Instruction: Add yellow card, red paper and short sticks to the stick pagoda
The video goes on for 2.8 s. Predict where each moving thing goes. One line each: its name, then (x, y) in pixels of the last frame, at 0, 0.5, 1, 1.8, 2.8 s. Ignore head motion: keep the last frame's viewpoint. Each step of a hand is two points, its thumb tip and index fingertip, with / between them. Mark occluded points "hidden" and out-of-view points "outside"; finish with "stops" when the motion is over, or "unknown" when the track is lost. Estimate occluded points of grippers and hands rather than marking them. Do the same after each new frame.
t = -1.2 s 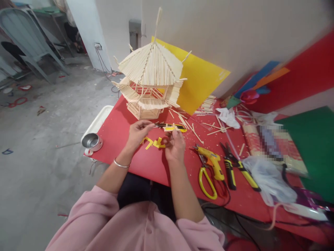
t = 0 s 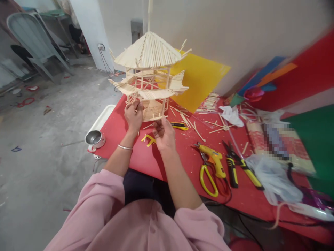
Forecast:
small stick-framed yellow card panel: (158, 120) (155, 103) (155, 100) (154, 95) (153, 91)
left hand: (140, 103)/(143, 106) (140, 101)/(143, 104) (149, 104)/(145, 102) (148, 99)/(143, 101) (147, 94)/(144, 98)
right hand: (162, 116)/(160, 118) (160, 100)/(156, 102) (160, 96)/(158, 100) (157, 94)/(157, 97) (156, 92)/(155, 94)

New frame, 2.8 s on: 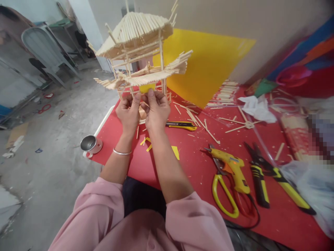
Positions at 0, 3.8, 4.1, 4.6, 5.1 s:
left hand: (138, 91)/(137, 97) (140, 93)/(136, 103) (143, 92)/(137, 104) (142, 91)/(137, 106) (140, 91)/(137, 107)
right hand: (151, 88)/(151, 91) (151, 80)/(154, 85) (151, 83)/(156, 89) (155, 86)/(161, 91) (154, 86)/(161, 91)

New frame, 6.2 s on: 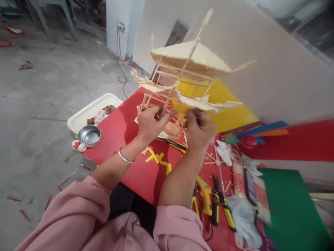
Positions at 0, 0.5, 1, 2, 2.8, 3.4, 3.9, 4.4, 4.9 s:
small stick-framed yellow card panel: (182, 109) (181, 106) (179, 105) (178, 104) (178, 104) (176, 105) (166, 107) (168, 116) (169, 121)
yellow hot glue gun: (204, 191) (204, 191) (204, 191) (204, 191) (204, 191) (204, 191) (216, 188) (230, 185) (230, 147)
left hand: (175, 110)/(162, 119) (175, 110)/(164, 115) (172, 109)/(160, 106) (169, 106)/(166, 102) (178, 104)/(169, 104) (176, 106)/(162, 105) (168, 110)/(162, 107) (165, 114)/(163, 111) (166, 120)/(165, 116)
right hand: (188, 110)/(186, 112) (188, 108)/(185, 108) (188, 107)/(183, 105) (191, 107)/(183, 106) (188, 106)/(182, 103) (212, 184)/(210, 172) unknown

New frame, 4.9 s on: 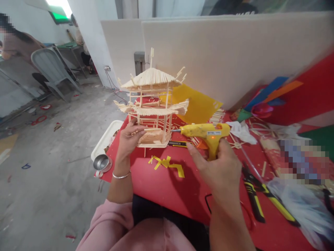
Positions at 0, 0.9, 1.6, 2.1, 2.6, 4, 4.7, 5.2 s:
small stick-framed yellow card panel: (150, 130) (150, 133) (150, 131) (150, 131) (149, 130) (151, 120) (150, 117) (151, 117)
yellow hot glue gun: (209, 132) (174, 125) (178, 125) (181, 126) (182, 127) (162, 117) (160, 118) (164, 119)
left hand: (147, 131)/(146, 128) (147, 135)/(146, 132) (146, 134)/(146, 131) (146, 134)/(146, 131) (145, 133)/(145, 130) (146, 121)/(147, 119) stops
right hand: (188, 144)/(205, 149) (177, 138)/(184, 126) (182, 138)/(188, 126) (185, 138)/(191, 129) (183, 138)/(192, 131) (179, 120)/(180, 111) (174, 118)/(180, 111) (178, 120)/(185, 111)

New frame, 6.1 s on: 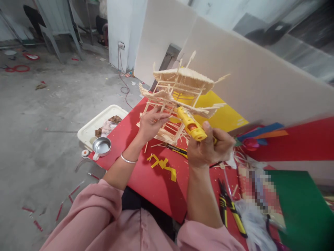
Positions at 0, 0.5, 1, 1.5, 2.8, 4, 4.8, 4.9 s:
small stick-framed yellow card panel: (175, 119) (173, 119) (172, 113) (177, 113) (180, 115) (182, 123) (183, 128) (183, 128)
yellow hot glue gun: (191, 124) (198, 128) (204, 129) (217, 146) (182, 182) stops
left hand: (171, 118)/(170, 117) (170, 118)/(170, 117) (166, 113)/(167, 112) (170, 114)/(171, 112) (171, 119)/(172, 114) (166, 129)/(175, 123) (177, 129)/(177, 127) (177, 129)/(175, 126)
right hand: (197, 128)/(201, 123) (204, 135)/(212, 127) (205, 134)/(211, 127) (214, 148)/(221, 145) (187, 114)/(183, 115) (191, 123)/(190, 129) (190, 126)/(191, 134) (190, 126)/(191, 133)

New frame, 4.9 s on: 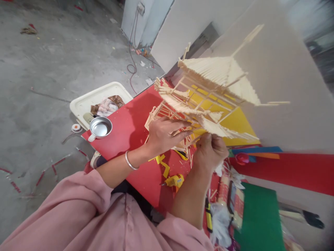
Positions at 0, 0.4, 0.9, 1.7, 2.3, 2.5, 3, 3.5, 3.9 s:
small stick-framed yellow card panel: (197, 130) (198, 131) (200, 131) (199, 134) (200, 136) (201, 135) (202, 134) (200, 123) (199, 119)
left hand: (193, 130)/(190, 127) (192, 129)/(189, 126) (192, 130)/(189, 126) (192, 134)/(192, 129) (192, 135)/(192, 130) (192, 135)/(192, 130) (193, 132)/(193, 128) (193, 124)/(190, 119) (191, 120)/(188, 116)
right hand: (206, 131)/(201, 137) (206, 132)/(200, 137) (201, 134)/(200, 136) (202, 136)/(209, 151) (204, 135)/(210, 153) (203, 136)/(210, 154) (205, 135)/(208, 147) unknown

